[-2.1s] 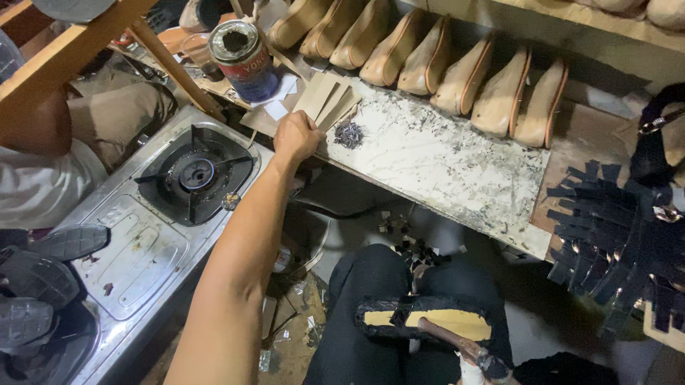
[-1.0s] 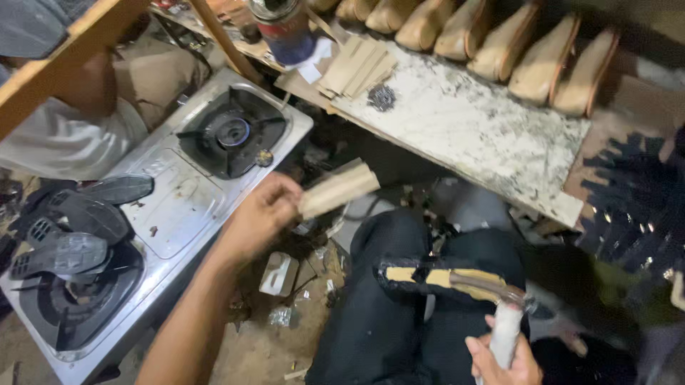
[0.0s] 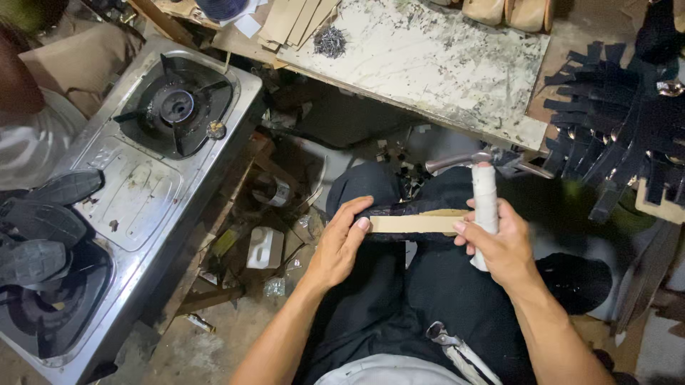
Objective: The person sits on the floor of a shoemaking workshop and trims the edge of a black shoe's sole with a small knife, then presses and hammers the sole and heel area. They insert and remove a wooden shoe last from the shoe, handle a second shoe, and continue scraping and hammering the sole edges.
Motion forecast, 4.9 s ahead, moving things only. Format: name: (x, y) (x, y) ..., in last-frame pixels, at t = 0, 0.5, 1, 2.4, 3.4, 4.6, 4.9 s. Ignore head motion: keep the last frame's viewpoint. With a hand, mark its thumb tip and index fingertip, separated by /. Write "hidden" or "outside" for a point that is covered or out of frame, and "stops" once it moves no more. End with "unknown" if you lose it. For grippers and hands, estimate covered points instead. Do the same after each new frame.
hammer with white wrapped handle: (485, 200) (482, 196) (528, 314) (422, 258) (492, 106) stops
black buckled shoe on a last: (415, 225) (415, 220) (419, 221) (424, 220) (398, 225) outside outside
left hand: (362, 220)/(369, 201) (374, 221)/(371, 203) (376, 220)/(371, 206) (353, 209)/(370, 204) (392, 277)/(378, 220) (397, 234)/(410, 220) (397, 237)/(408, 224)
right hand: (461, 225)/(470, 204) (459, 222)/(468, 203) (470, 295)/(476, 267) (414, 277)/(423, 249) (494, 180)/(493, 160) outside outside

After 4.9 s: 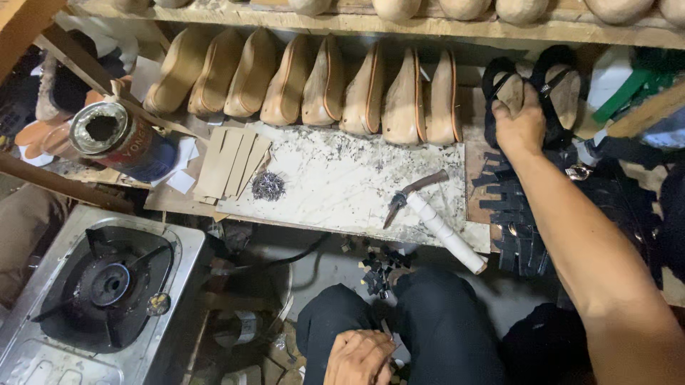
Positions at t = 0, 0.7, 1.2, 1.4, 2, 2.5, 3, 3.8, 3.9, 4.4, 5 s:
wooden shoe last with insole: (443, 98) (473, 96) (392, 341) (277, 322) (76, 239) (64, 304) (224, 344) (352, 331) (357, 335) (369, 334) (369, 341)
left hand: (386, 362)/(393, 345) (393, 357)/(399, 339) outside/(390, 362) outside/(275, 373) (95, 248)/(56, 255) (71, 305)/(32, 306) outside/(207, 376) (319, 322)/(304, 312) (323, 323)/(302, 310) (328, 328)/(308, 312) (323, 339)/(304, 319)
right hand: (491, 87)/(530, 55) (490, 99)/(492, 81) outside/(432, 357) outside/(444, 341) outside/(420, 371) outside/(430, 374) outside/(392, 363) (444, 349)/(447, 319) (513, 327)/(521, 304) outside outside

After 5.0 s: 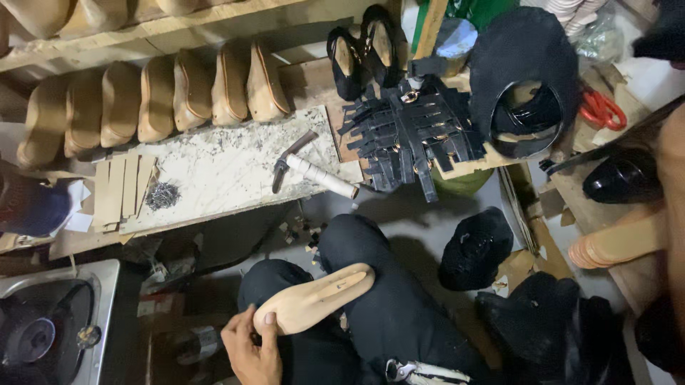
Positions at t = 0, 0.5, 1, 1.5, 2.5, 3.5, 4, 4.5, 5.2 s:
wooden shoe last with insole: (315, 299) (326, 299) (321, 310) (321, 304) (327, 302) (336, 302) (331, 301) (331, 300) (327, 343)
black fabric shoe upper: hidden (353, 200) (309, 324) (309, 329) (313, 308) (324, 311) (321, 306) (318, 308) (321, 332)
left hand: (271, 313)/(250, 304) (267, 328)/(264, 283) (247, 347)/(253, 334) (245, 343)/(251, 332) (266, 331)/(263, 323) (272, 334)/(275, 334) (263, 324)/(261, 330) (256, 326)/(254, 334) (251, 384)/(254, 384)
right hand: (646, 75)/(653, 65) (447, 306)/(441, 288) (410, 217)/(410, 183) (561, 55)/(572, 45) (389, 298)/(372, 266) (389, 298)/(377, 273) (377, 289)/(371, 265) (385, 290)/(378, 269) (379, 324)/(366, 286)

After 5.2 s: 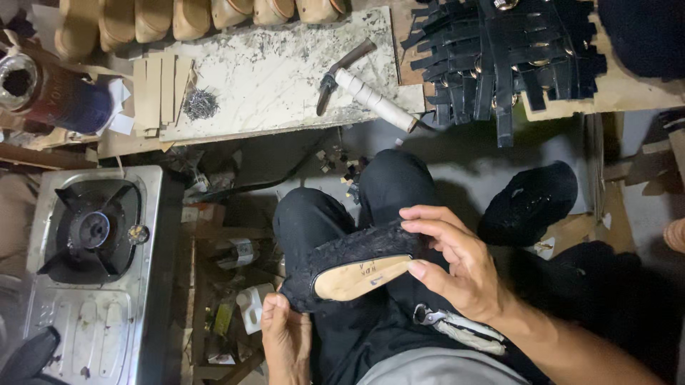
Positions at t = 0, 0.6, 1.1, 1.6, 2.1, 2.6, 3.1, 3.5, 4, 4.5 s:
wooden shoe last with insole: (355, 276) (349, 305) (352, 300) (357, 287) (369, 279) (383, 273) (381, 235) (384, 220) (366, 242) (374, 267)
black fabric shoe upper: (351, 265) (354, 286) (357, 278) (357, 268) (363, 263) (375, 260) (372, 250) (376, 240) (365, 238) (373, 263)
left hand: (281, 297)/(283, 297) (282, 291)/(284, 294) (283, 290)/(288, 294) (277, 292)/(282, 292) (281, 294)/(284, 297) (291, 294)/(295, 296) (308, 280)/(314, 284) (324, 288)/(330, 294) (342, 217)/(331, 179) (357, 237)/(357, 220)
right hand: (415, 270)/(406, 231) (432, 322)/(409, 278) (444, 271)/(438, 276) (446, 248)/(434, 239) (437, 293)/(440, 232) (449, 272)/(438, 232) (425, 257)/(428, 238) (365, 282)/(352, 271) (347, 218)/(348, 196) (355, 248)/(358, 227)

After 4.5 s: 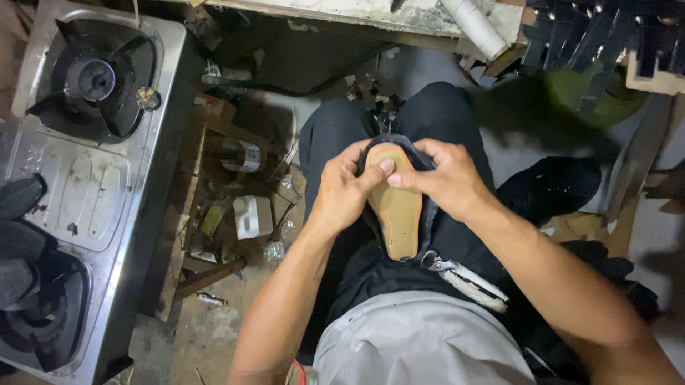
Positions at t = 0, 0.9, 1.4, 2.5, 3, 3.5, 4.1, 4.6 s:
wooden shoe last with insole: (396, 201) (407, 212) (409, 214) (413, 223) (417, 228) (408, 224) (406, 210) (380, 193)
black fabric shoe upper: (396, 197) (415, 205) (413, 207) (419, 213) (421, 219) (410, 217) (413, 206) (383, 187)
lasting pliers with white wrapped handles: (464, 280) (490, 218) (467, 215) (454, 214) (457, 214) (455, 219) (521, 256) (466, 262)
left hand: (388, 165)/(390, 150) (407, 185)/(402, 160) (413, 189)/(410, 163) (419, 206)/(424, 169) (417, 202)/(432, 180) (404, 186)/(410, 167) (396, 195)/(402, 152) (346, 170)/(339, 128)
right hand: (384, 175)/(391, 156) (494, 245)/(479, 219) (459, 231)/(441, 213) (448, 227)/(446, 205) (454, 236)/(474, 228) (450, 226)/(446, 223) (447, 254)/(451, 235) (475, 230)/(470, 210)

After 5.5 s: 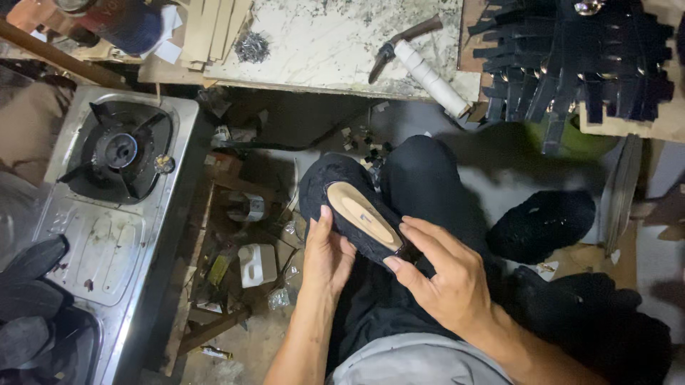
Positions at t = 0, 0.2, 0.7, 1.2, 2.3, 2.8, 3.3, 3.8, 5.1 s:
wooden shoe last with insole: (359, 212) (362, 222) (398, 312) (408, 310) (381, 263) (342, 222) (375, 211) (373, 216) (383, 213)
black fabric shoe upper: (352, 210) (355, 218) (394, 286) (403, 286) (375, 256) (332, 220) (376, 209) (372, 210) (383, 206)
lasting pliers with white wrapped handles: (459, 301) (459, 301) (459, 301) (459, 301) (459, 301) (445, 296) (461, 249) (439, 214) (443, 208)
left hand: (324, 209)/(333, 192) (326, 217)/(332, 198) (371, 287)/(377, 248) (370, 270)/(383, 252) (337, 224)/(400, 226) (287, 204)/(333, 189) (404, 230)/(395, 201) (408, 228)/(398, 211) (413, 230)/(410, 216)
right hand: (394, 258)/(409, 224) (399, 276)/(411, 242) (427, 275)/(418, 262) (446, 265)/(446, 258) (417, 218)/(410, 211) (443, 317)/(454, 289) (459, 273)/(465, 266) (436, 221)/(434, 224) (451, 227)/(464, 226)

